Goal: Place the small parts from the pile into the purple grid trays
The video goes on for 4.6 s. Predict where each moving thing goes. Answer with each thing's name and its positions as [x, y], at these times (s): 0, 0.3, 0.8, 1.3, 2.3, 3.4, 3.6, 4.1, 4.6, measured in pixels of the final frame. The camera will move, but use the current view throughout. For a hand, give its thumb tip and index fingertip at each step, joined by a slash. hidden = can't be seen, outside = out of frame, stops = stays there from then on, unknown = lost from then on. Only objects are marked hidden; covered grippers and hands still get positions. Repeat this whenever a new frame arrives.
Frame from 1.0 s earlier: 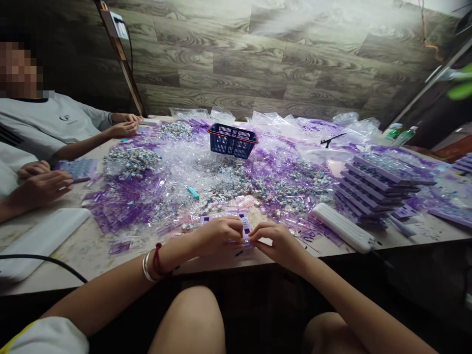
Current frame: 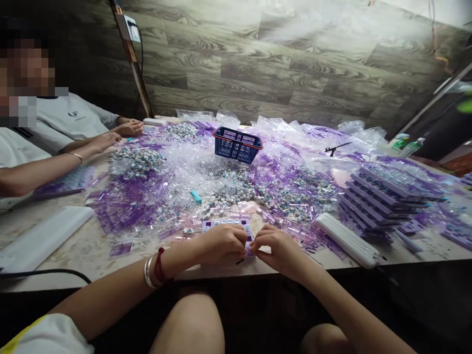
small clear switch part: hidden hidden [223, 202] [225, 202] [239, 217] [240, 216] [240, 218] stops
small clear switch part: hidden hidden [255, 200] [233, 195] [244, 213] [250, 234] [249, 236] [249, 235] hidden
left hand: [249, 253]/[241, 261] [244, 244]/[241, 246] [224, 204]/[224, 205] [229, 203]/[226, 202] [235, 223]/[243, 212] [235, 220]/[241, 218] [232, 221]/[241, 220] [230, 222]/[240, 221] [248, 244]/[254, 226]
right hand: [254, 250]/[251, 257] [261, 210]/[255, 206] [256, 202]/[252, 201] [237, 203]/[230, 193] [251, 216]/[242, 213] [252, 232]/[249, 238] [252, 233]/[248, 241] [251, 233]/[248, 241] [239, 253]/[240, 209]

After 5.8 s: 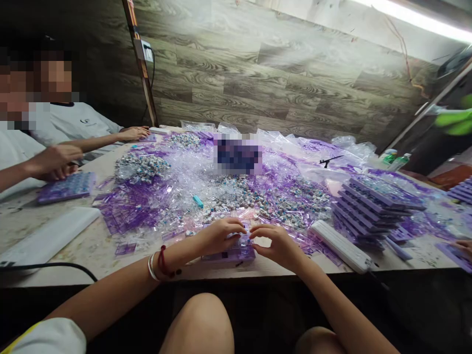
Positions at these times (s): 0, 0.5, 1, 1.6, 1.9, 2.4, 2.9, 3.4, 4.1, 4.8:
left hand: [241, 236]/[248, 237] [240, 236]/[247, 241] [239, 238]/[248, 244] [242, 242]/[252, 245] [242, 243]/[245, 248] [242, 242]/[248, 246] [237, 234]/[247, 238] [212, 205]/[221, 200] [212, 209]/[221, 205] [215, 211]/[223, 210]
right hand: [253, 243]/[249, 242] [252, 243]/[249, 244] [249, 242]/[247, 246] [250, 242]/[249, 248] [249, 241]/[248, 247] [255, 242]/[248, 239] [265, 215]/[261, 210] [264, 214]/[260, 213] [259, 216]/[255, 215] [258, 217]/[253, 219]

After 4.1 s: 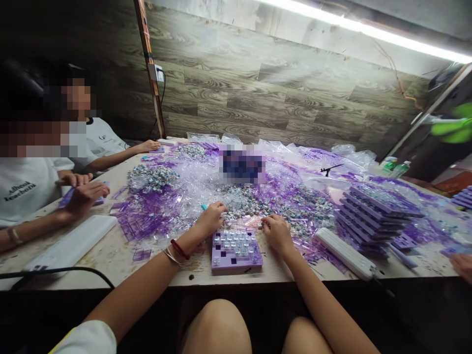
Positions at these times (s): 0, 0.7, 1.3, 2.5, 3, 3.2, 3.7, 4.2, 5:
small clear switch part: [263, 222] [262, 224] [265, 222] [241, 251] [235, 252] [238, 249] [236, 251] [236, 251] hidden
small clear switch part: hidden hidden hidden hidden [224, 196] [235, 210] [237, 213] stops
left hand: [221, 217]/[229, 213] [223, 218]/[230, 217] [224, 218]/[229, 217] [186, 196]/[192, 194] [221, 207]/[226, 193] [232, 217]/[238, 201] [238, 218]/[238, 209] stops
right hand: [265, 223]/[261, 222] [265, 224]/[259, 226] [267, 223]/[263, 221] [247, 255]/[240, 253] [241, 257]/[233, 256] [243, 253]/[236, 253] [238, 253]/[233, 254] [240, 251]/[234, 254] [241, 248]/[235, 253]

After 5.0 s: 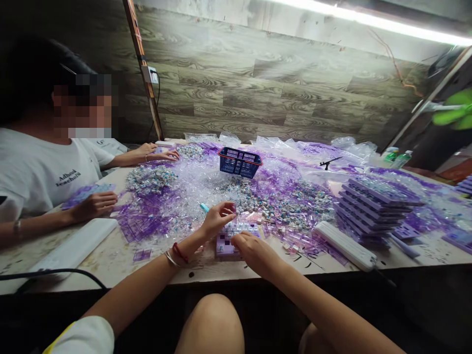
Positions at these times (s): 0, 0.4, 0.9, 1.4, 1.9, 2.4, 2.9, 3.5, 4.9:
small clear switch part: [235, 211] [233, 208] [242, 223] [233, 242] [233, 244] [234, 246] hidden hidden hidden
left hand: [237, 215]/[235, 206] [236, 213]/[234, 202] [244, 226]/[239, 219] [234, 244]/[235, 242] [232, 248]/[234, 246] [232, 248]/[235, 247] [237, 249]/[236, 241] [237, 247]/[239, 248] [233, 246]/[234, 245]
right hand: [240, 244]/[234, 250] [237, 246]/[235, 250] [249, 233]/[249, 227] [247, 243]/[244, 244] [246, 245]/[242, 249] [246, 247]/[241, 250] [262, 234]/[259, 237] [265, 236]/[262, 238] [247, 246]/[244, 248]

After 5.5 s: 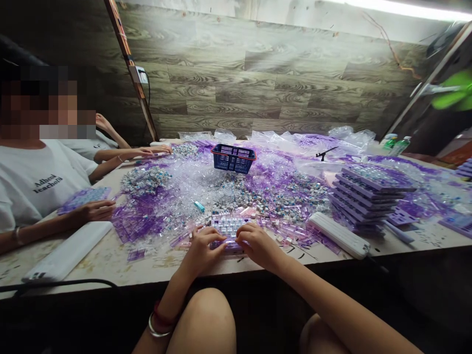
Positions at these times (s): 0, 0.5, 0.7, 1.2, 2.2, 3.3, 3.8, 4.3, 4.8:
left hand: [227, 242]/[227, 242] [229, 242]/[227, 246] [228, 244]/[227, 245] [228, 244]/[229, 246] [209, 221]/[211, 222] [209, 220]/[210, 217] [211, 221]/[212, 220] [211, 221]/[212, 220] [216, 224]/[218, 224]
right hand: [239, 240]/[237, 247] [242, 240]/[238, 251] [242, 240]/[237, 249] [242, 242]/[239, 253] [339, 239]/[328, 235] [319, 234]/[302, 222] [297, 225]/[287, 220] [279, 218]/[277, 210] [256, 206]/[252, 206]

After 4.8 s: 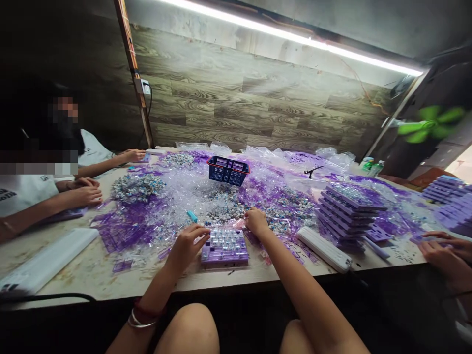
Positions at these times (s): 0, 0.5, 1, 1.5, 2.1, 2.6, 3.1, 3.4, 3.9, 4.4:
small clear switch part: [246, 214] [244, 218] [238, 222] [221, 233] [222, 240] [222, 241] [222, 241] [223, 240] [217, 237] [210, 241]
left hand: [209, 235]/[212, 235] [227, 232]/[231, 228] [221, 217]/[223, 212] [207, 242]/[209, 240] [209, 247]/[209, 251] [207, 240]/[210, 249] [209, 240]/[210, 249] [210, 239]/[211, 246] [210, 243]/[212, 236] [205, 243]/[206, 241]
right hand: [248, 218]/[245, 219] [248, 220]/[244, 220] [240, 223]/[238, 223] [223, 237]/[220, 232] [224, 243]/[222, 239] [224, 243]/[222, 240] [224, 243]/[223, 239] [226, 243]/[223, 240] [220, 240]/[217, 238] [211, 244]/[208, 242]

